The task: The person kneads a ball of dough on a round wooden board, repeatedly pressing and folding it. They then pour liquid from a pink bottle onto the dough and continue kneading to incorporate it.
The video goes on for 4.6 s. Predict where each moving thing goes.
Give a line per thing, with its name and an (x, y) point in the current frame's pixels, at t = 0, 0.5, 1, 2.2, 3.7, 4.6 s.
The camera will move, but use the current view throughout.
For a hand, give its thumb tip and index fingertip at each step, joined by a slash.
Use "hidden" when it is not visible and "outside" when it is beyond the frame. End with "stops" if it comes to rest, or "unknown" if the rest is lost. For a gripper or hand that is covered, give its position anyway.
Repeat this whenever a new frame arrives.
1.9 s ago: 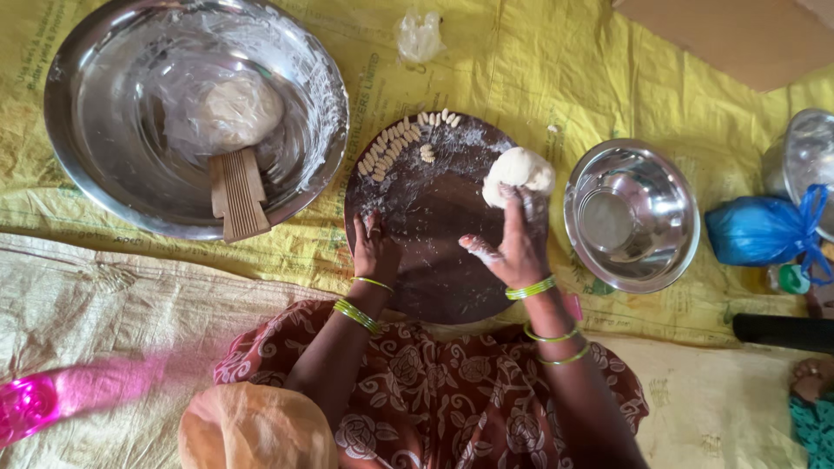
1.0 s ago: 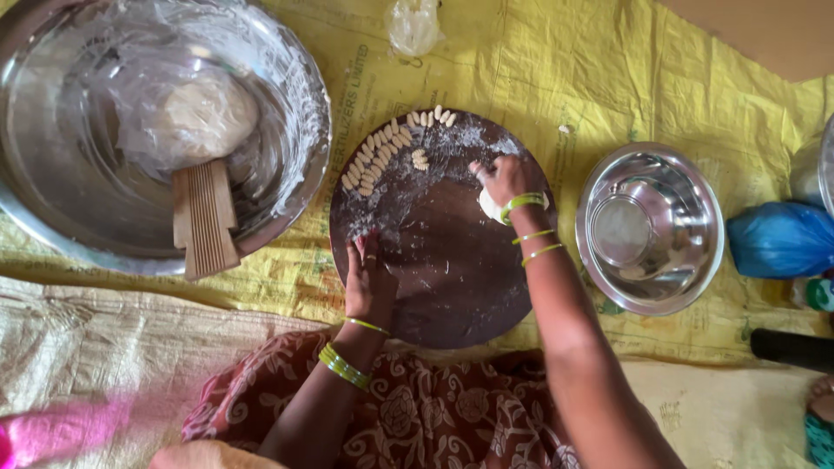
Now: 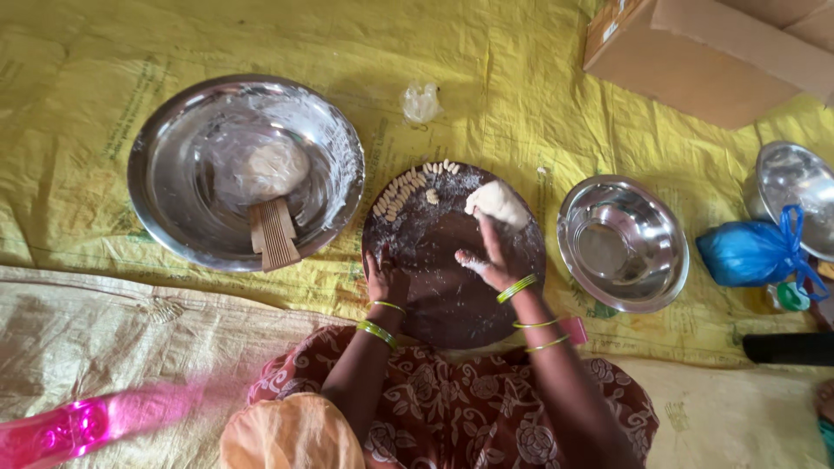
white dough ball: (498, 203) (486, 264) (475, 221) (476, 259) (461, 265) (476, 254)
left hand: (398, 282)/(395, 261) (401, 274)/(395, 259) (397, 276)/(391, 273) (404, 277)/(400, 263) (407, 283)/(393, 280) (410, 282)/(400, 274)
right hand: (460, 258)/(479, 213) (510, 273)/(525, 272) (456, 199)/(476, 203) (460, 297)/(460, 288) (448, 260)/(456, 255) (450, 290)/(465, 268)

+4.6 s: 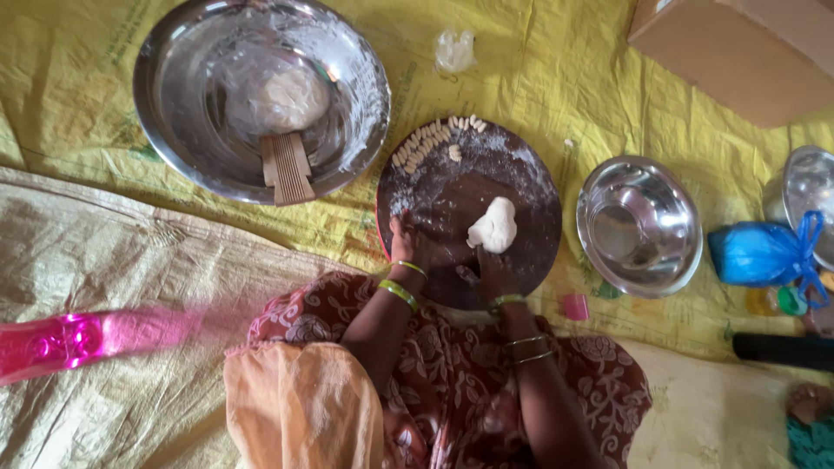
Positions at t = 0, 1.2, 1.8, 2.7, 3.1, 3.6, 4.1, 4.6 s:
white dough ball: (494, 225) (474, 201) (516, 181) (502, 204) (500, 179) (473, 251) (492, 236) (496, 206)
left hand: (423, 244)/(413, 235) (412, 242)/(408, 241) (423, 241)/(414, 231) (428, 241)/(418, 228) (418, 259)/(410, 258) (418, 255)/(403, 260) (424, 253)/(414, 245) (423, 255)/(412, 251)
right hand: (463, 258)/(480, 238) (469, 210)/(478, 189) (481, 243)/(502, 200) (475, 219)/(489, 193) (502, 169)/(513, 154) (456, 267)/(458, 251) (478, 272)/(481, 261) (489, 211)/(483, 196)

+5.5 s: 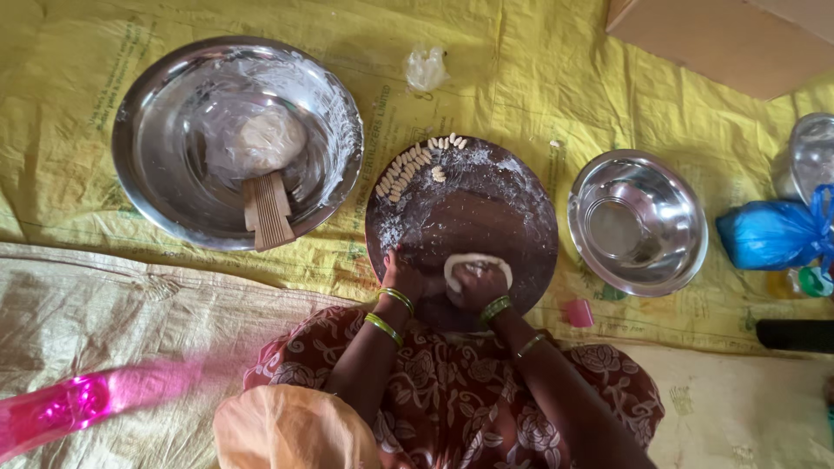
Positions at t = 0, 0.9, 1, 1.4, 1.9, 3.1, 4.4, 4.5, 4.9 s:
white dough ball: (477, 271) (495, 243) (488, 243) (479, 220) (475, 257) (469, 202) (515, 208) (472, 229) (470, 219)
left hand: (418, 277)/(407, 277) (420, 283)/(412, 283) (417, 284)/(409, 282) (417, 285)/(409, 281) (420, 284)/(411, 273) (425, 290)/(411, 280) (416, 284)/(409, 276) (413, 279)/(407, 266) (401, 258)/(387, 238)
right hand: (457, 284)/(459, 270) (494, 275)/(483, 245) (489, 255)/(471, 238) (474, 201)/(482, 200) (476, 246)/(479, 240) (475, 194)/(474, 184) (483, 265)/(506, 225) (463, 311)/(478, 269) (453, 226)/(474, 198)

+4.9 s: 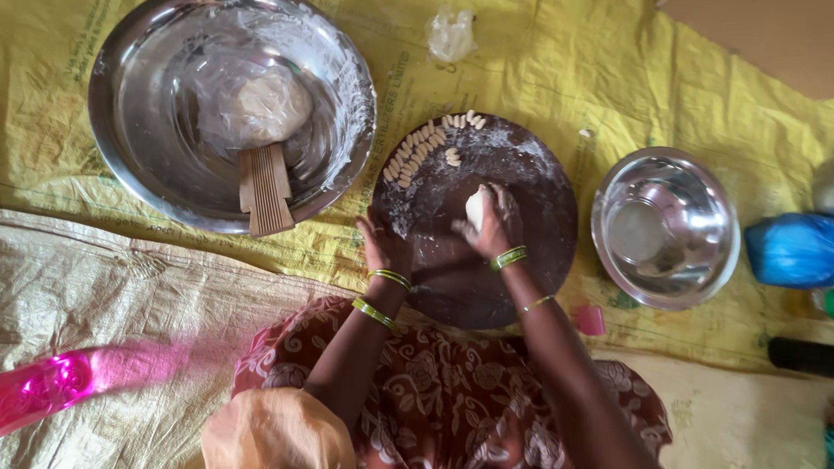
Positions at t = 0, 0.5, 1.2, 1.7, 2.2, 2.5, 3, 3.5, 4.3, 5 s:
white dough ball: (481, 210) (449, 209) (534, 243) (496, 138) (560, 251) (540, 270) (501, 245) (502, 250) (503, 255) (503, 257)
left hand: (403, 248)/(389, 225) (382, 251)/(379, 208) (410, 269)/(389, 246) (394, 253)/(376, 232) (399, 247)/(386, 233) (402, 255)/(388, 241) (446, 160)/(446, 153) (472, 154)/(470, 141) (449, 153)/(457, 146) (457, 167)/(460, 142)
right hand: (461, 215)/(487, 187) (407, 196)/(420, 194) (516, 236)/(531, 231) (479, 164)/(475, 131) (535, 234)/(539, 234) (500, 272)/(517, 250) (457, 265)/(477, 239) (459, 268)/(477, 243) stops

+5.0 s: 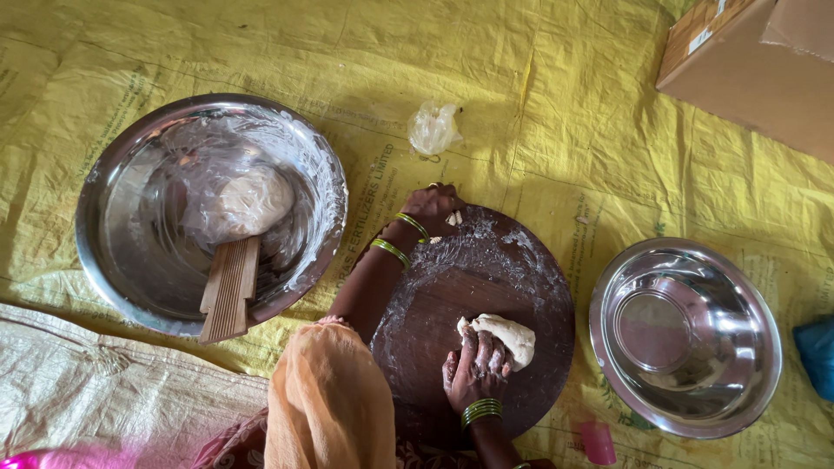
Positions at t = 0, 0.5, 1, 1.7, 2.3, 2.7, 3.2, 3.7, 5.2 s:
white dough ball: (502, 339) (504, 337) (503, 340) (505, 337) (508, 339) (505, 324) (497, 330) (480, 323) outside
left hand: (456, 233)/(459, 206) (460, 224)/(453, 203) (440, 244)/(447, 205) (444, 222)/(446, 224) (405, 212)/(426, 196) (385, 302)/(409, 294) (375, 377)/(381, 362) (359, 311)/(341, 308) (375, 326)/(360, 329)
right hand: (452, 354)/(469, 326) (455, 353)/(470, 324) (458, 354)/(474, 325) (458, 350)/(472, 322) (462, 352)/(478, 324) (459, 338)/(468, 320) (509, 339)/(515, 330) (460, 378)/(470, 320) (528, 326)/(610, 273)

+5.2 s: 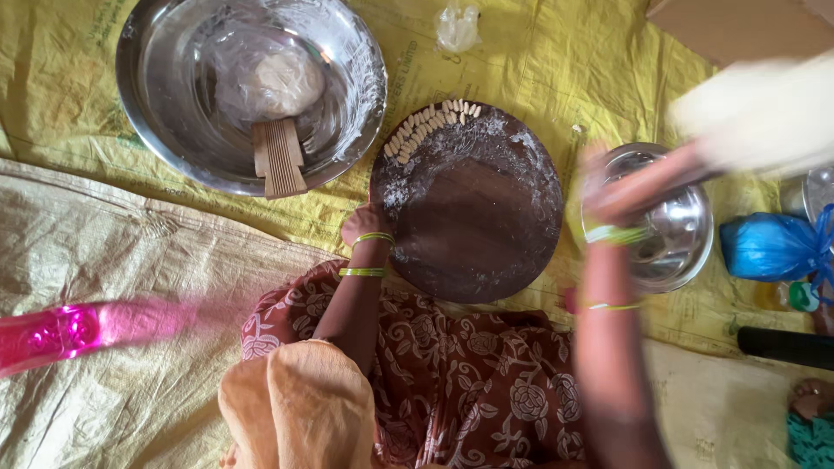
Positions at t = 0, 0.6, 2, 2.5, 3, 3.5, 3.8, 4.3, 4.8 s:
white dough ball: (762, 115) (483, 217) (494, 218) (507, 201) (533, 205) (461, 256) (501, 190) (520, 236) (493, 202)
left hand: (384, 227)/(370, 230) (401, 228)/(362, 191) (416, 237)/(366, 200) (420, 236)/(368, 185) (413, 236)/(359, 202) (418, 234)/(378, 214) (413, 240)/(366, 213) (421, 238)/(375, 212) (418, 236)/(369, 201)
right hand: (555, 179)/(618, 135) (474, 253)/(471, 195) (472, 260)/(480, 238) (481, 216)/(506, 180) (522, 189)/(538, 181) (436, 261)/(451, 260) (457, 253)/(476, 204) (527, 256)/(540, 260) (482, 196)/(487, 180)

